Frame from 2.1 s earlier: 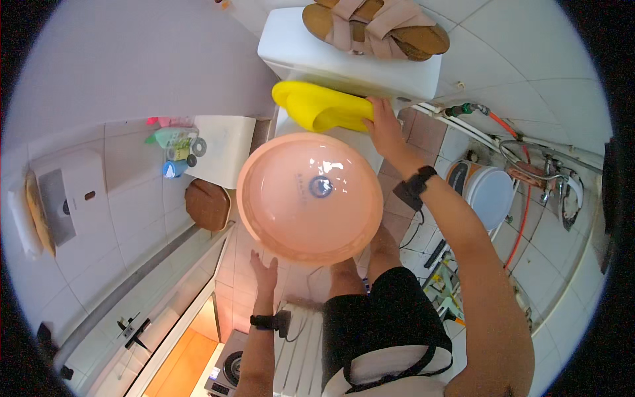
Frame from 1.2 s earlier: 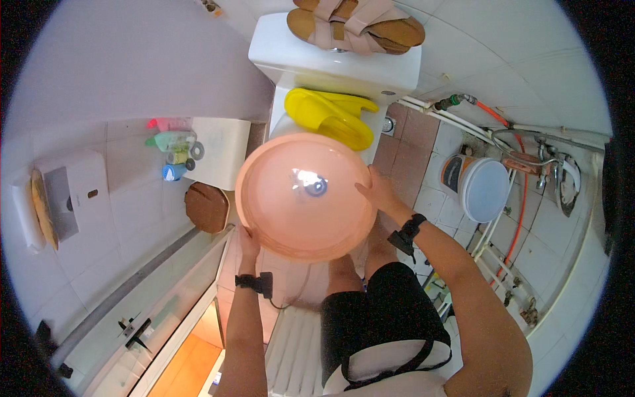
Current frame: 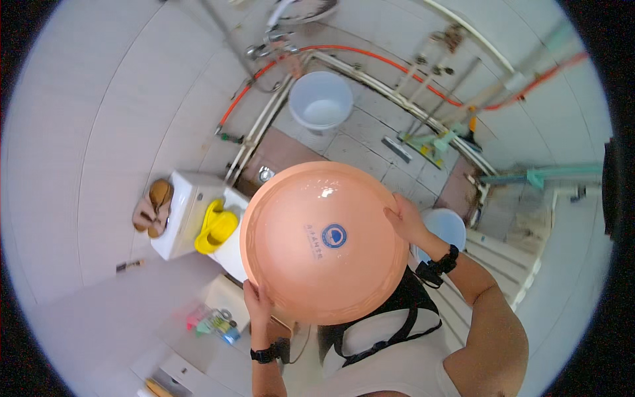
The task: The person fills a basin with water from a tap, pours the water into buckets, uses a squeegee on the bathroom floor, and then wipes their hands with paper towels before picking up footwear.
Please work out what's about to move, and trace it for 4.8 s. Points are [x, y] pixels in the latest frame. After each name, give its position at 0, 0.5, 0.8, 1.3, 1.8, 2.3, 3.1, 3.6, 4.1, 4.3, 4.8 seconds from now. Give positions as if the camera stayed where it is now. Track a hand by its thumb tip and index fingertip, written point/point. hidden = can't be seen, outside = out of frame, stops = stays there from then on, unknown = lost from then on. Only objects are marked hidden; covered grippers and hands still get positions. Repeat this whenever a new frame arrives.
peach plastic basin: [324, 243] [378, 262] [394, 285] [415, 288] [429, 296] [448, 294] [456, 288] [433, 253] [440, 243] [438, 241] [444, 243]
left hand: [262, 280]/[259, 282] [320, 251]/[314, 249] [360, 257]/[357, 252] [413, 249]/[408, 243] [408, 257]/[399, 254] [407, 276]/[402, 278] [404, 282]/[403, 280] [359, 241]/[360, 235] [284, 281]/[285, 277] [269, 291]/[270, 288] [266, 296]/[268, 292]
right hand: [386, 208]/[388, 199] [439, 275]/[443, 267] [437, 308]/[439, 302] [442, 315]/[441, 311] [469, 315]/[465, 310] [502, 289]/[496, 292] [501, 269]/[497, 270] [449, 283]/[446, 284] [442, 278]/[437, 276] [434, 276]/[429, 277] [432, 275]/[429, 276]

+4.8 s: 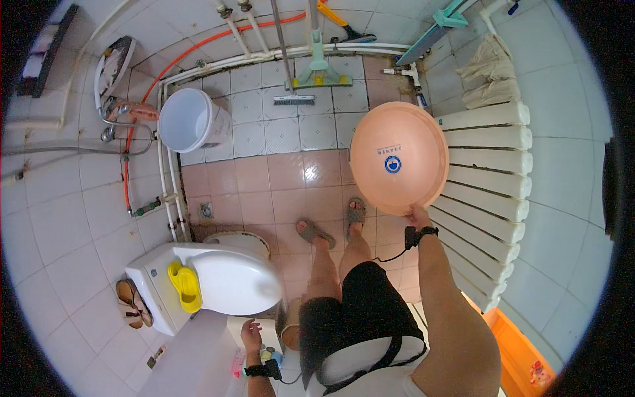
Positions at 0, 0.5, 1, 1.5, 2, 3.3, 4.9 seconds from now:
peach plastic basin: [400, 159] [390, 170] [203, 114] [170, 99] [165, 100] [188, 109] [351, 180]
left hand: [254, 322]/[254, 317] [166, 327]/[158, 319] [86, 230]/[89, 215] [109, 115]/[115, 111] [104, 124]/[106, 122] [133, 124]/[116, 118] [267, 220]/[249, 194]
right hand: [410, 200]/[409, 201] [434, 194]/[435, 194] [262, 98]/[265, 94] [194, 77]/[201, 73] [189, 79]/[194, 76] [217, 85]/[226, 83] [426, 204]/[417, 189]

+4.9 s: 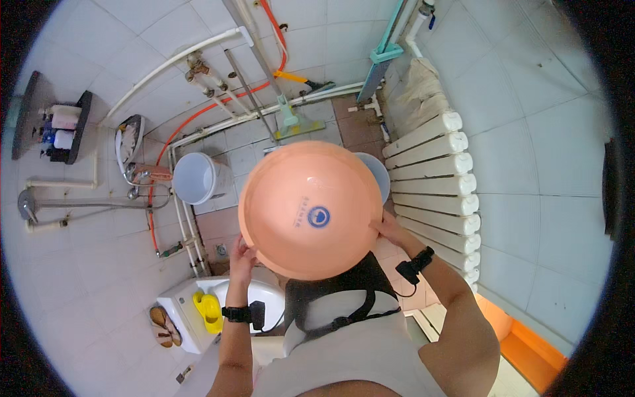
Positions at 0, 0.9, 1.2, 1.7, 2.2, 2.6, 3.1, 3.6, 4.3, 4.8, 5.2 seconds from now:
peach plastic basin: [311, 209] [397, 197] [401, 194] [404, 196] [360, 184] [364, 192] [362, 185] [358, 197] [301, 232] stops
yellow slipper: [212, 314] [212, 314] [212, 314] [212, 314] [212, 314] [212, 314] [212, 314] [212, 314] [212, 314] [217, 314] [226, 323]
left hand: [257, 243]/[245, 228] [355, 228]/[358, 232] [374, 235]/[378, 236] [381, 241]/[386, 240] [316, 209]/[309, 197] [238, 269]/[231, 257] [233, 343]/[222, 336] [241, 375]/[232, 374] [279, 388]/[273, 389] [293, 387]/[293, 389] [252, 356]/[250, 357]
right hand: [371, 217]/[369, 207] [431, 187]/[436, 161] [408, 184]/[417, 149] [406, 183]/[417, 147] [405, 202]/[408, 193] [384, 217]/[387, 214] [374, 220]/[381, 226] [350, 224]/[365, 226] [182, 290]/[183, 287] [218, 313]/[212, 308] [225, 317]/[219, 315]

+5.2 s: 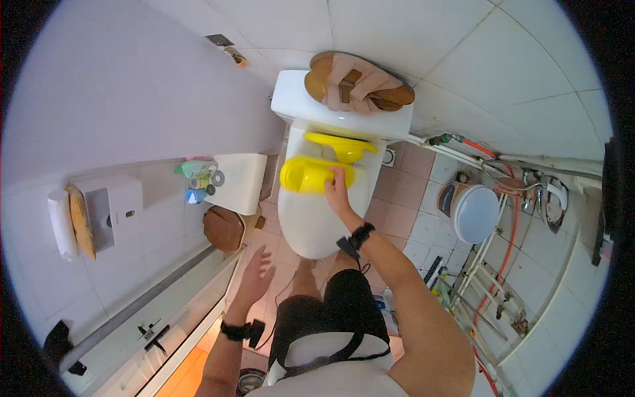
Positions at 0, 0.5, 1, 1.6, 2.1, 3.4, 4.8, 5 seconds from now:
yellow slipper: [316, 177] [310, 221] [307, 212] [289, 236] [286, 245] [308, 245] [329, 237] [329, 234]
white bucket with orange label: [469, 211] [469, 211] [469, 211] [469, 211] [470, 211] [417, 314] [415, 329] [415, 329]
left hand: [275, 267]/[265, 245] [296, 260]/[283, 249] [296, 250]/[280, 230] [281, 251]/[275, 244] [279, 260]/[273, 251] [297, 257]/[295, 246] [314, 248]/[315, 239] [315, 245]/[316, 235]
right hand: [326, 179]/[329, 167] [338, 231]/[333, 213] [324, 225]/[323, 208] [415, 216]/[428, 210] [449, 225]/[457, 218] [394, 322]/[394, 323] [384, 326]/[389, 329] [396, 304]/[401, 303]

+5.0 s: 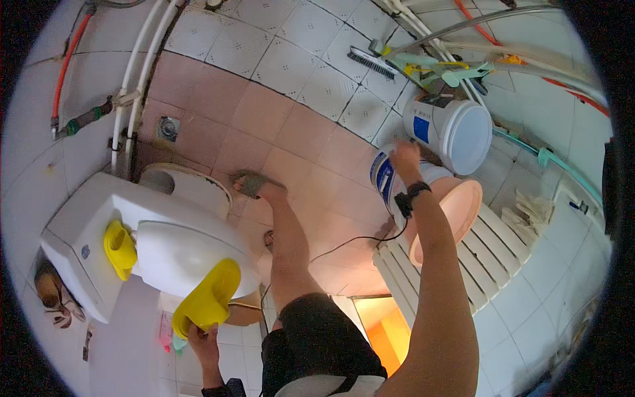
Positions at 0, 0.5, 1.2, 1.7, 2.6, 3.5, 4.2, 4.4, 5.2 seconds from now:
yellow slipper: [207, 298] [194, 324] [178, 277] [185, 290] stops
left hand: [214, 323]/[204, 317] [209, 345]/[198, 341] [174, 301]/[169, 297] [255, 349]/[234, 347] [298, 367]/[284, 360] outside outside outside outside
right hand: [394, 150]/[396, 139] [363, 139]/[359, 119] [407, 197]/[402, 188] [396, 272]/[395, 268] [416, 320]/[414, 317] [431, 375]/[433, 371] outside outside [522, 39]/[517, 31]

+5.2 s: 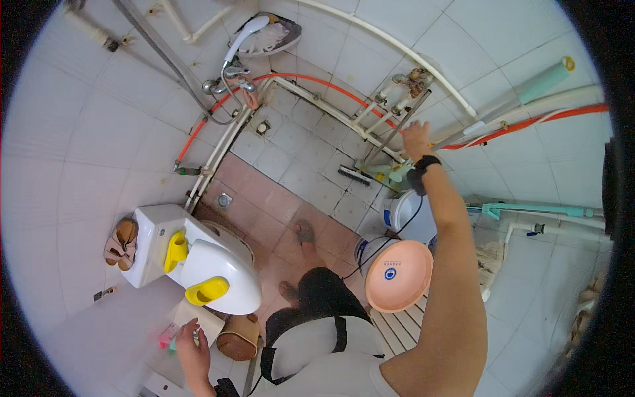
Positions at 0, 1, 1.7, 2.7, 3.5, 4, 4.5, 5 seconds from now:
long-handled floor brush: [355, 175] [359, 174] [242, 180] [192, 137] [185, 125] [187, 137] [193, 145] [192, 154]
left hand: [199, 331]/[195, 320] [208, 301]/[207, 290] [213, 302]/[200, 293] [166, 289]/[139, 285] [119, 298]/[120, 295] [120, 291]/[123, 288] [126, 291]/[126, 288] [130, 281]/[130, 277]
right hand: [410, 136]/[410, 132] [425, 140]/[427, 141] [440, 235]/[453, 235] [462, 299]/[471, 308] [461, 302]/[469, 312] [460, 306]/[467, 313] [460, 310]/[466, 316] [459, 312]/[464, 318]

